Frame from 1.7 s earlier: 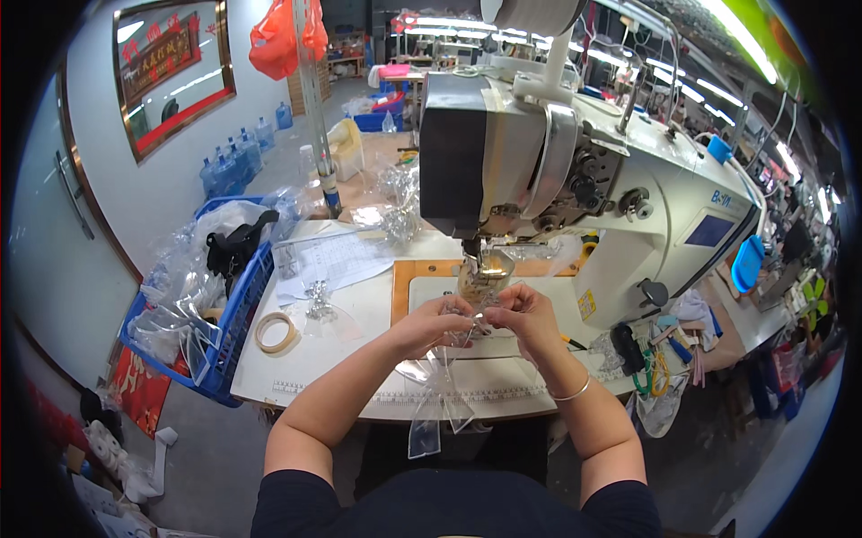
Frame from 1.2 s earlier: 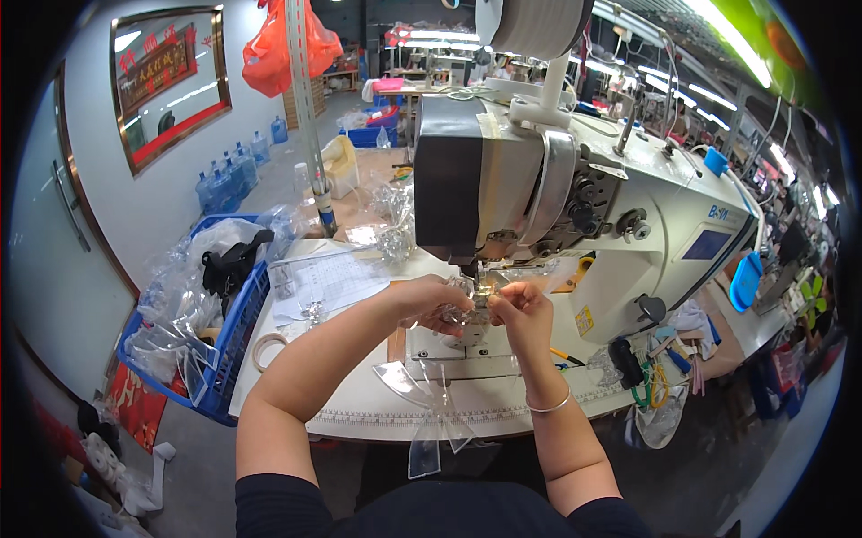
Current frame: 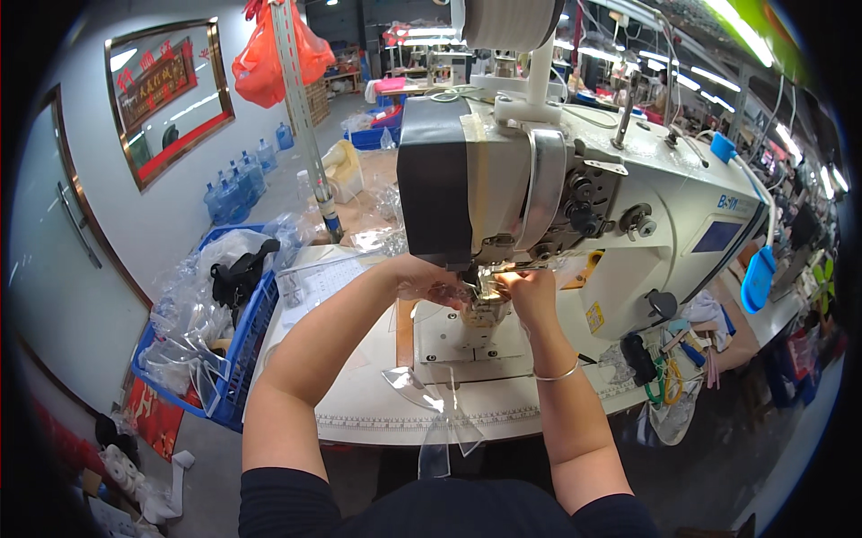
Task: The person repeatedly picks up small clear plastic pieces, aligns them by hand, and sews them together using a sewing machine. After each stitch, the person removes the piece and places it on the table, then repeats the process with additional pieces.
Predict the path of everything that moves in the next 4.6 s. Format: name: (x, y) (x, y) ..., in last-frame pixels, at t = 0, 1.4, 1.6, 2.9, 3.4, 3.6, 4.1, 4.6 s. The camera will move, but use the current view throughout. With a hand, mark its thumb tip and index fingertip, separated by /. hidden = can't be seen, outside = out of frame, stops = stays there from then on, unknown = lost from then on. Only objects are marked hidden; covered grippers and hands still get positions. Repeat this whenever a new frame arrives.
clear plastic piece with rhinestone bow: (462, 288) (427, 369) (409, 377) (451, 420) (442, 412) (438, 419) stops
thread snips: hidden (546, 372) (538, 376) (487, 403) (477, 417) (479, 423) (460, 432) (451, 436)
left hand: (463, 286)/(466, 284) (414, 385)/(411, 367) (412, 392)/(408, 371) (464, 442)/(449, 397) (444, 421)/(445, 401) (425, 424)/(443, 412) (421, 414)/(431, 410) (427, 416)/(435, 414)
right hand: (501, 274)/(499, 284) (559, 373)/(557, 363) (550, 375)/(548, 366) (467, 410)/(467, 385) (467, 415)/(471, 383) (484, 421)/(480, 394) (475, 431)/(470, 415) (465, 433)/(459, 421)

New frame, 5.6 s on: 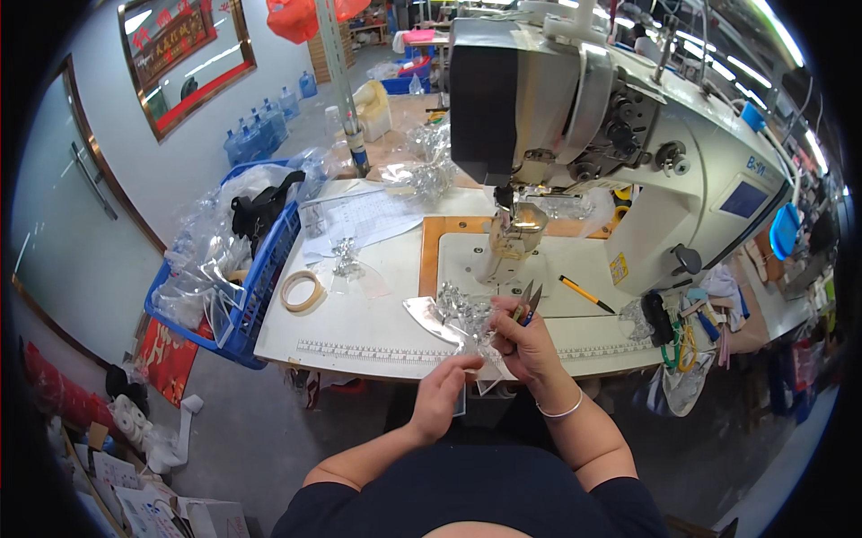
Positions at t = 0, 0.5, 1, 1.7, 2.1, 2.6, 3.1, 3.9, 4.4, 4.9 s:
clear plastic piece with rhinestone bow: (465, 312) (441, 294) (425, 302) (353, 256) stops
thread snips: (527, 305) (517, 302) (496, 306) (577, 320) (588, 320) stops
silver rhinestone bow: hidden hidden hidden hidden hidden (572, 249) (577, 260) (577, 260) (582, 260) (568, 282)
clear plastic piece: hidden hidden hidden hidden hidden hidden (455, 328) (476, 326) (444, 286) (458, 289)
left hand: (450, 364)/(465, 345) (427, 294)/(426, 262) (406, 301)/(418, 268) (342, 241)/(322, 232) (476, 351)/(458, 314) (454, 334)/(447, 310) (438, 317)/(430, 285) (481, 353)/(488, 332) (440, 315)/(444, 300) (465, 321)/(469, 309)
right hand: (496, 316)/(489, 301) (493, 310)/(499, 291) (482, 312)/(488, 296) (580, 325)/(592, 312) (566, 204)/(571, 198) (584, 229)/(589, 226) (482, 321)/(481, 304) (494, 304)/(489, 291) (582, 264)/(591, 260) (587, 283)/(576, 272)

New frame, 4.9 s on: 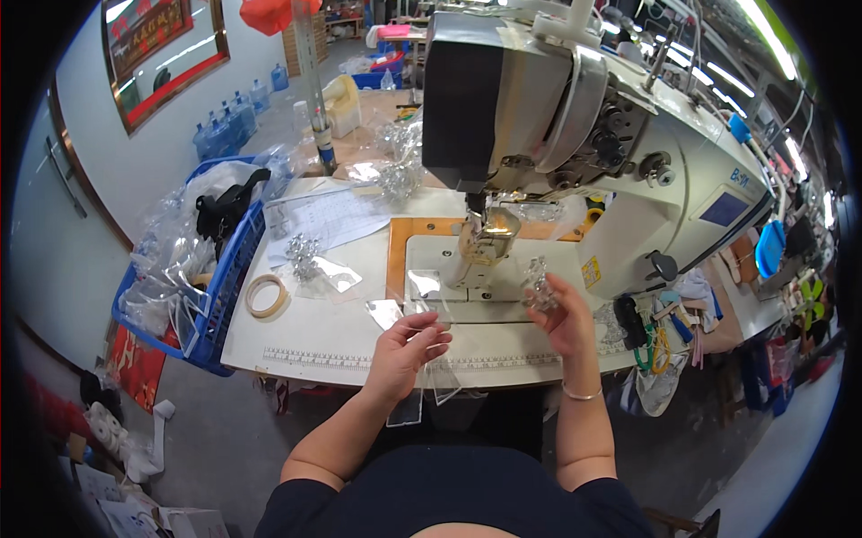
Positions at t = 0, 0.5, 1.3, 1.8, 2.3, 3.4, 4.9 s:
silver rhinestone bow: (539, 286) (504, 321) (489, 334) (457, 347) (447, 335) (452, 326) (461, 342)
clear plastic piece: (426, 296) (418, 296) (415, 304) (444, 324) (433, 320) (429, 315) (439, 315)
left hand: (433, 329)/(437, 316) (428, 330)/(435, 318) (418, 337)/(418, 329) (454, 336)/(458, 328) (441, 335)/(442, 325) (446, 334)/(438, 326) (456, 345)/(451, 345)
right hand: (559, 288)/(547, 276) (524, 327)/(520, 327) (500, 329)/(507, 317) (458, 329)/(459, 325) (456, 345)/(455, 327) (464, 344)/(459, 328) (474, 333)/(487, 320)

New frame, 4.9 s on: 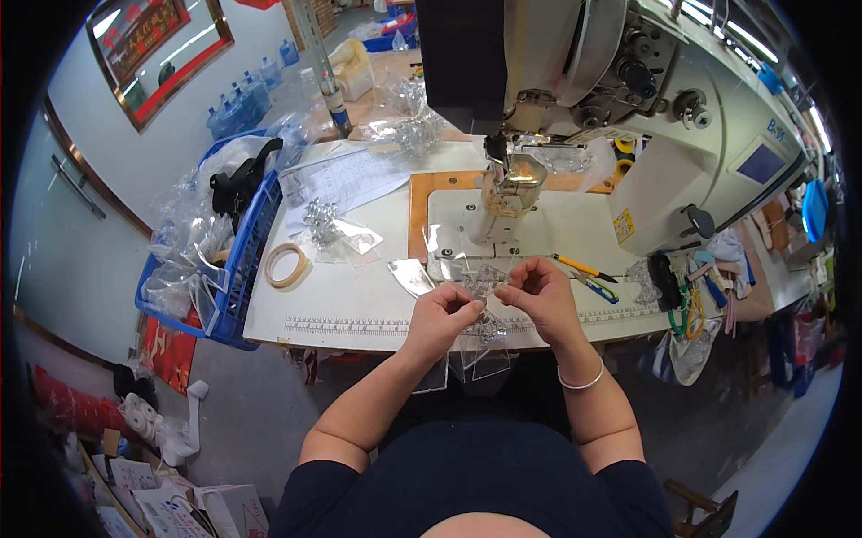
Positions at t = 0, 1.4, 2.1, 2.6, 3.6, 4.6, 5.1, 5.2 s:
thread snips: (595, 286) (595, 286) (595, 286) (595, 286) (595, 286) (562, 278) (471, 302) (476, 299)
silver rhinestone bow: (485, 303) (516, 297) (496, 193) (492, 187) (491, 191) (445, 274) (441, 309) (442, 306)
clear plastic piece: (461, 274) (491, 280) (500, 185) (489, 174) (474, 179) (452, 276) (438, 324) (439, 322)
left hand: (480, 305)/(475, 305) (520, 306)/(520, 270) (499, 191)/(493, 183) (486, 174)/(484, 172) (479, 172)/(478, 170) (437, 288)/(441, 253) (439, 325)/(451, 282) (440, 325)/(452, 280)
right hand: (498, 292)/(512, 278) (527, 290)/(528, 289) (519, 193)/(520, 195) (517, 176)/(521, 180) (519, 170)/(518, 167) (560, 275)/(552, 260) (478, 312)/(476, 292) (483, 308)/(484, 289)

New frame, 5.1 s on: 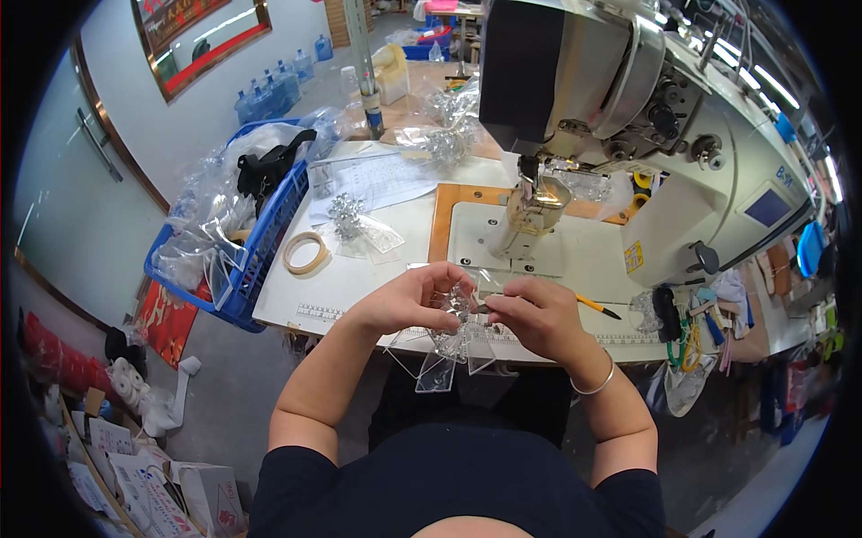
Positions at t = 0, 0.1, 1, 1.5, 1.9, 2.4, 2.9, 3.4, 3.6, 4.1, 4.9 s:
thread snips: (490, 308) (496, 306) (524, 302) (527, 297) (528, 300) (526, 311) (535, 309) (532, 365) (549, 329) (513, 341) (549, 323)
silver rhinestone bow: (459, 312) (461, 309) (478, 301) (478, 304) (482, 296) (487, 312) (495, 313) (482, 319) (481, 333) (490, 338) (467, 311)
clear plastic piece: (455, 325) (456, 324) (475, 307) (478, 313) (483, 312) (483, 319) (492, 331) (479, 340) (487, 362) (495, 368) (466, 320)
left hand: (457, 326)/(471, 288) (457, 327)/(473, 286) (470, 315)/(468, 278) (472, 320)/(480, 296) (476, 316)/(488, 294) (481, 318)/(491, 296) (490, 322)/(489, 294) (477, 320)/(473, 295) (469, 328)/(469, 311) (474, 333)/(482, 316) (463, 309)/(456, 273)
right hand: (493, 319)/(495, 299) (499, 316)/(504, 297) (495, 305)/(497, 296) (500, 305)/(508, 289) (499, 305)/(508, 291) (502, 312)/(520, 297) (505, 317)/(519, 305) (527, 401)/(505, 365) (547, 351)/(529, 323) (515, 352)/(513, 343) (549, 326)/(544, 321)

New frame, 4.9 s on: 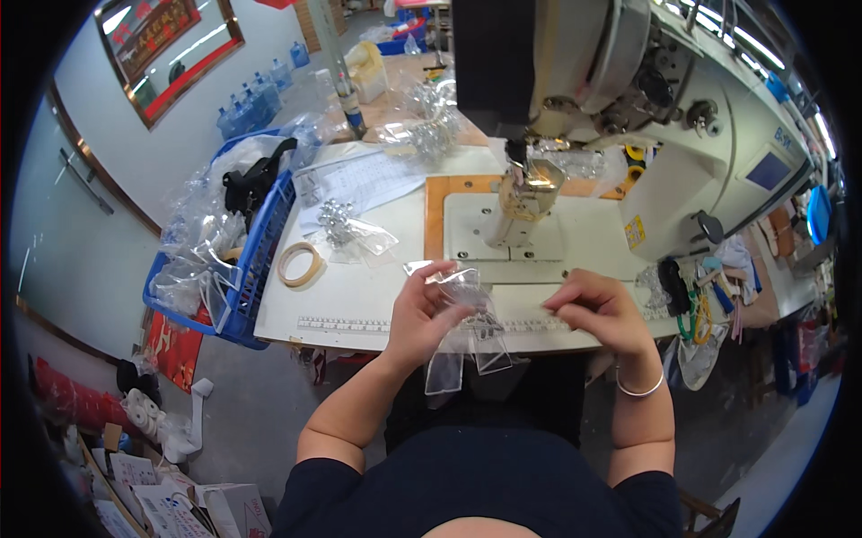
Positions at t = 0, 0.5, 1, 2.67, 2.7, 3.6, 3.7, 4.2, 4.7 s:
thread snips: (558, 312) (600, 295) stops
silver rhinestone bow: (471, 307) (459, 256) (464, 259) (494, 274) (494, 274) (488, 280) (489, 280) (487, 286) (487, 299)
clear plastic piece: (471, 316) (459, 268) (460, 269) (489, 292) (489, 292) (483, 304) (483, 304) (479, 312) (486, 319)
left hand: (467, 305)/(457, 268) (456, 258)/(438, 242) (462, 258)/(445, 243) (490, 285)/(501, 264) (492, 286)/(501, 266) (488, 293)/(497, 280) (485, 294)/(497, 282) (481, 300)/(494, 289) (483, 318)/(494, 288)
right hand: (557, 314)/(552, 310) (510, 294)/(514, 273) (489, 270)/(498, 261) (511, 283)/(521, 261) (511, 282)/(521, 261) (526, 273)/(530, 272) (525, 274)/(530, 273) (519, 282)/(523, 276) (515, 304)/(520, 286)

